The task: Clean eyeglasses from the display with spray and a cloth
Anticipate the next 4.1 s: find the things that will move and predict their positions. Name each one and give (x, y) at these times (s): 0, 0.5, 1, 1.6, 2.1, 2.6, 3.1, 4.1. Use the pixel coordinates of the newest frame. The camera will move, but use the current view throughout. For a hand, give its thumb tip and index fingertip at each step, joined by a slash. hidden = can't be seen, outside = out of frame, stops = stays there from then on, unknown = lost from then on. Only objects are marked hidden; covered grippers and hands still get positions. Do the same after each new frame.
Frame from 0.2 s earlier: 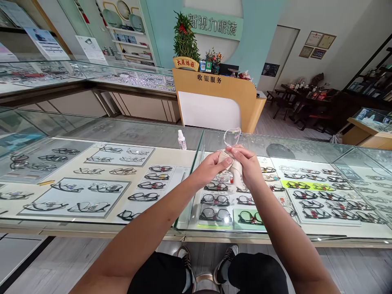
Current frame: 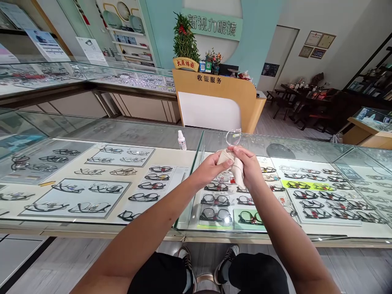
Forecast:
clear-framed eyeglasses: (231, 145) (231, 146) (232, 148) (230, 147) (228, 146) (230, 149) (234, 144) (227, 164)
white cleaning cloth: (232, 165) (233, 166) (230, 167) (227, 166) (224, 162) (223, 166) (219, 145) (227, 152)
left hand: (234, 162)/(234, 160) (227, 151)/(228, 161) (229, 151)/(228, 161) (228, 152)/(227, 161) (228, 157)/(227, 157) (225, 148)/(221, 162) (212, 138)/(214, 141) (227, 159)/(225, 158)
right hand: (234, 148)/(228, 149) (232, 149)/(228, 149) (230, 151)/(226, 150) (229, 151)/(226, 155) (235, 152)/(226, 151) (230, 153)/(225, 150) (248, 143)/(246, 140) (225, 162)/(231, 166)

